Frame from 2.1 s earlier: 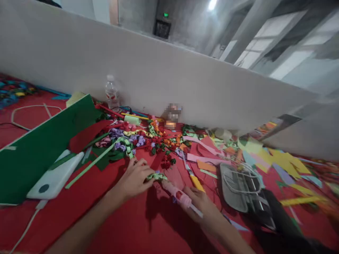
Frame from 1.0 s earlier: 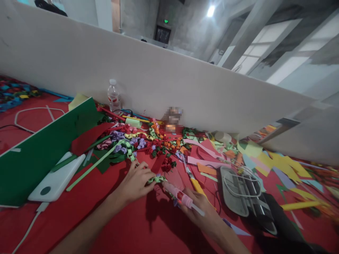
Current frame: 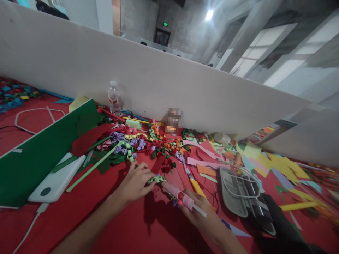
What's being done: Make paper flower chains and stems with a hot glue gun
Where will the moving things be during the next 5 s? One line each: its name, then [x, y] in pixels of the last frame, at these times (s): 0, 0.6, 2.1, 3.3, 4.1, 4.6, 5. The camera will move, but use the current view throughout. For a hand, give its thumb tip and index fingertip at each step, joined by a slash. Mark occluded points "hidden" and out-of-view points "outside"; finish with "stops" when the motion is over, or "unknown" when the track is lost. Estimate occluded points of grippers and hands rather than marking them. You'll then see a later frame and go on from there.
pink hot glue gun: [181, 195] [180, 195] [202, 177] [209, 168] stops
green and purple paper chain: [158, 179] [158, 180] [161, 177] [157, 178] [160, 181] [147, 182] [149, 186]
left hand: [155, 180]/[156, 181] [156, 181]/[156, 181] [155, 179]/[157, 178] [151, 180]/[153, 178] [153, 183]/[154, 182] [127, 178]/[132, 169] [125, 185]/[129, 180]
right hand: [182, 199]/[182, 205] [181, 200]/[182, 204] [201, 182]/[206, 197] [206, 174]/[207, 179] [196, 206]/[192, 200] [154, 183]/[153, 182] [157, 186]/[154, 181]

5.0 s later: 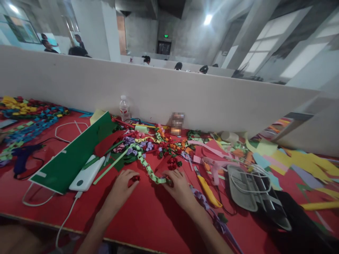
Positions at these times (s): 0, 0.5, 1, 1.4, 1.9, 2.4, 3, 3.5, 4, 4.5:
green and purple paper chain: [158, 181] [161, 181] [163, 182] [165, 183] [165, 183] [165, 183] [165, 184] [165, 184] [167, 188] [167, 188]
small red paper flower: [136, 179] [154, 181] [159, 181] [161, 181] [160, 182] [161, 183] [161, 186] [163, 185] [159, 194] [159, 194]
left hand: [137, 179]/[141, 176] [154, 184]/[156, 177] [155, 183]/[156, 178] [157, 184]/[160, 180] [157, 184]/[159, 179] [157, 180]/[158, 174] [161, 186]/[161, 187] [161, 186]/[162, 186] [153, 174]/[156, 175] [149, 161]/[148, 165]
right hand: [164, 181]/[162, 176] [162, 184]/[163, 183] [162, 185]/[163, 181] [162, 185]/[163, 182] [161, 185]/[162, 182] [161, 185]/[162, 181] [162, 184]/[162, 182] [163, 185]/[162, 182] [223, 180]/[223, 179] [209, 170]/[212, 174]

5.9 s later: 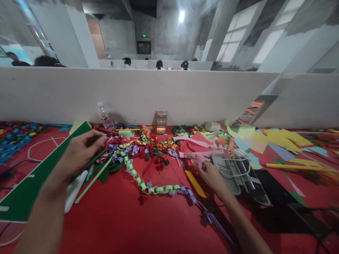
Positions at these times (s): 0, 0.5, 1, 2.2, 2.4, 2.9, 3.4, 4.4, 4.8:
pink hot glue gun: [199, 159] [198, 161] [197, 162] [197, 162] [197, 162] [197, 162] [198, 161] [195, 163] [194, 164]
green and purple paper chain: [151, 190] [151, 190] [151, 190] [149, 190] [150, 190] [152, 193] [149, 190] [144, 189] [145, 184]
left hand: [110, 140]/[108, 140] [120, 195]/[120, 199] [137, 208]/[143, 199] [145, 197]/[146, 182] [144, 197]/[145, 182] [153, 200]/[159, 190] [146, 190]/[149, 188] [141, 212]/[144, 205] [148, 189]/[149, 190]
right hand: [195, 162]/[201, 170] [195, 168]/[201, 174] [175, 186]/[171, 188] [178, 131]/[177, 134] [180, 120]/[180, 123] [219, 179]/[214, 173] [192, 164]/[198, 170] unknown

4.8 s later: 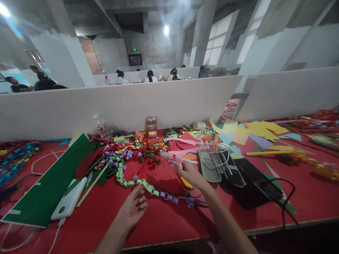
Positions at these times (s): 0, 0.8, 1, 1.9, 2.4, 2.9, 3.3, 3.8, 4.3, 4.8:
pink hot glue gun: [174, 157] [180, 162] [179, 160] [174, 155] [172, 160] [169, 167] [166, 171] stops
green and purple paper chain: [138, 182] [142, 180] [144, 178] [144, 173] stops
left hand: [141, 186]/[142, 186] [146, 186]/[149, 183] [148, 181]/[152, 181] [148, 180]/[147, 177] [149, 178]/[145, 172] stops
right hand: [172, 164]/[176, 170] [176, 168]/[176, 172] [175, 167]/[175, 170] [172, 164]/[174, 172] [171, 164]/[176, 173] [169, 172]/[177, 182] [166, 177]/[172, 184] [166, 176]/[175, 184] [166, 175]/[170, 185] [166, 176]/[177, 186]

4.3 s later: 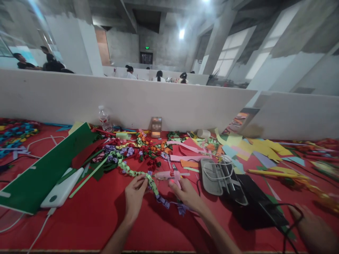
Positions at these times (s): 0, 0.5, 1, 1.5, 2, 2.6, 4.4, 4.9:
pink hot glue gun: [171, 176] [169, 177] [170, 178] [169, 177] [169, 178] [170, 176] [177, 175] [179, 169]
left hand: [148, 179]/[146, 175] [148, 180]/[146, 175] [148, 179]/[148, 177] [148, 179]/[149, 177] [147, 179]/[149, 177] [147, 179]/[149, 177] [190, 189]/[180, 188] [192, 192]/[181, 185]
right hand: [169, 180]/[171, 191] [168, 182]/[178, 194] [168, 183]/[170, 191] [167, 182]/[175, 193] [166, 183]/[173, 195] [168, 182]/[176, 195] [173, 183]/[173, 186] [176, 172]/[179, 179]

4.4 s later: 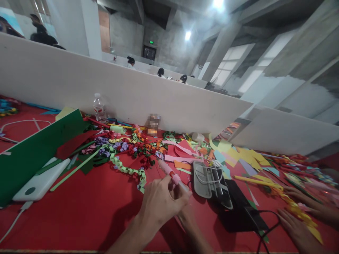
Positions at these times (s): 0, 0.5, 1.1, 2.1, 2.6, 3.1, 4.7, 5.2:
pink hot glue gun: [173, 176] [176, 170] [191, 158] [192, 159] [191, 158] [179, 155] [157, 151] [159, 153]
left hand: [186, 191]/[175, 189] [188, 195]/[176, 186] [138, 198]/[134, 202] [126, 199]/[129, 201] [133, 198]/[131, 203] [186, 162]/[183, 160] [167, 154]/[167, 160] [169, 156]/[168, 161]
right hand: [168, 183]/[167, 186] [172, 172]/[173, 180] [191, 156]/[187, 165] [190, 155]/[188, 167] [189, 156]/[187, 166] [179, 159]/[178, 155] [178, 173]/[173, 171] [177, 173]/[173, 170]

